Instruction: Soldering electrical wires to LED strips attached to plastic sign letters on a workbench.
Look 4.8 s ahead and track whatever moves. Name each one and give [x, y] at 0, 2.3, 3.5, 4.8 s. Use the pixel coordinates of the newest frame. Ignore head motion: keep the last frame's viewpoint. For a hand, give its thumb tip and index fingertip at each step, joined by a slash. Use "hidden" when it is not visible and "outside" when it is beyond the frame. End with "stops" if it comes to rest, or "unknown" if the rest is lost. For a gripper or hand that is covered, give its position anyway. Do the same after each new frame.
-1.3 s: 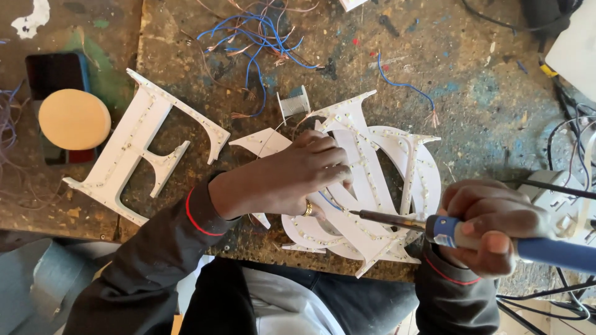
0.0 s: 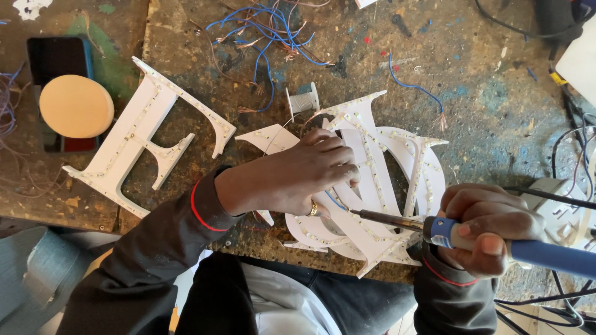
blue-handled soldering iron: [468, 235] outside [472, 205] [473, 203]
left hand: [324, 217]/[348, 184] [348, 189]/[340, 184] [344, 195]/[334, 191] [343, 195]/[335, 191]
right hand: [492, 237]/[473, 230] [579, 155]/[595, 164] [491, 192]/[485, 199] [498, 188]/[488, 197]

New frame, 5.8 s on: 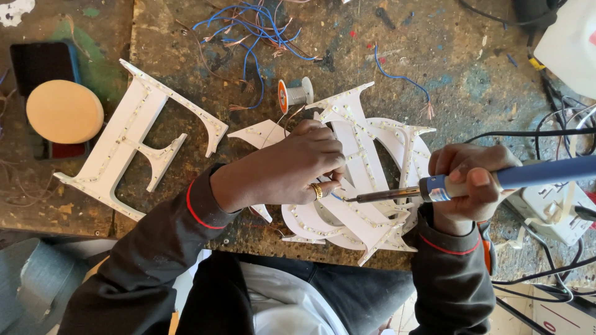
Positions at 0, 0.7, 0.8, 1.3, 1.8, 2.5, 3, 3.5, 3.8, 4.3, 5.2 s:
blue-handled soldering iron: [459, 185] [554, 146] [572, 121] [534, 145] [455, 179] stops
left hand: [334, 183]/[328, 183] [328, 176]/[326, 182] [333, 181]/[328, 178] [318, 175]/[320, 184] [326, 179]/[324, 183] [335, 184]/[326, 182] [328, 180]/[324, 182] [323, 180]/[323, 184] [332, 183]/[327, 182] stops
right hand: [475, 169]/[469, 182] outside/[574, 135] outside/[584, 126] [586, 134]/[560, 145] [472, 159]/[465, 172] [477, 161]/[469, 173] [473, 159]/[467, 173] [477, 160]/[470, 172] stops

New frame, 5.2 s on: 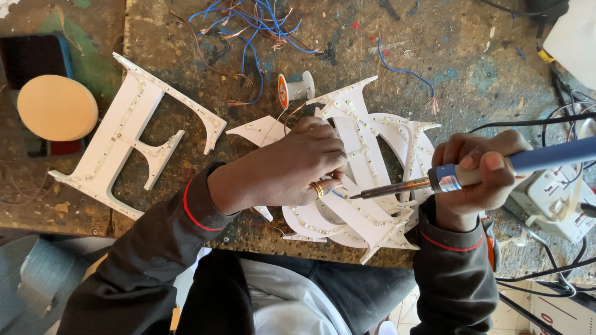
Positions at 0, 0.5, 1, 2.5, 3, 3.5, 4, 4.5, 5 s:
blue-handled soldering iron: [467, 175] [466, 174] [463, 173] [463, 173] [465, 173] [465, 173] [465, 172] [474, 166] [485, 161]
left hand: [336, 181]/[329, 179] [324, 179]/[329, 186] [319, 176]/[322, 183] [338, 181]/[330, 183] [334, 177]/[327, 184] [333, 180]/[330, 182] [340, 186]/[329, 183] stops
right hand: [488, 154]/[479, 166] [485, 152]/[477, 165] [483, 151]/[474, 165] [484, 152]/[475, 165] [485, 152]/[476, 165] [486, 151]/[477, 165] [487, 152]/[479, 165] [502, 144]/[488, 158] [524, 138]/[500, 153]

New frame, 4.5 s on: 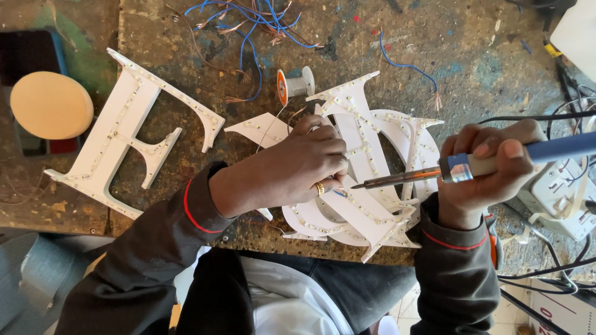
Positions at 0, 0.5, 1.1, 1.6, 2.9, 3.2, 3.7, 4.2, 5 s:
blue-handled soldering iron: [477, 165] [488, 160] [510, 139] [516, 145] [582, 111] [595, 112] [575, 114] [564, 115] [576, 116]
white plastic letter I: [351, 206] [351, 206] [359, 188] [364, 165] [442, 315] [464, 47] outside stops
white plastic letter R: [363, 163] [363, 163] [363, 163] [363, 163] [363, 163] [363, 163] [363, 163] [352, 176] [273, 104]
short blue wire lead: [339, 192] [339, 192] [347, 178] [354, 159] [419, 318] [417, 73] outside stops
left hand: [338, 181]/[328, 181] [339, 181]/[327, 182] [343, 184]/[329, 181] [342, 181]/[329, 181] [349, 239]/[375, 187] outside [371, 84]/[371, 57] [281, 193]/[311, 173] [321, 199]/[299, 119]
right hand: [507, 142]/[491, 156] [529, 136]/[504, 151] [550, 119]/[527, 128] [555, 137]/[526, 137] outside/[590, 114] outside outside/[581, 107] outside/[571, 108] outside/[584, 112]

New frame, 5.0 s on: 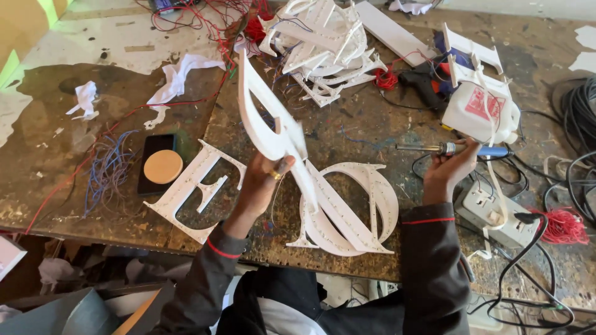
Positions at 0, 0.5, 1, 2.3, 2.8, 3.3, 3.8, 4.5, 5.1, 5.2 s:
blue-handled soldering iron: [454, 149] [454, 151] [454, 150] [442, 151] [433, 151] [410, 162] [390, 167] stops
white plastic letter R: [275, 126] [335, 200] [340, 214] stops
orange and white spool of solder wire: [292, 154] [292, 154] [292, 154] [285, 169] stops
left hand: [296, 165]/[287, 138] [351, 231]/[328, 203] [277, 205]/[275, 201] [283, 240]/[285, 238] [297, 214]/[298, 204] [310, 215]/[309, 211] [346, 228]/[340, 224] stops
right hand: [469, 140]/[457, 146] [472, 140]/[459, 149] [470, 141]/[460, 152] [452, 136]/[441, 148] [442, 135]/[434, 145] [408, 143]/[407, 157] [384, 148]/[385, 163] stops

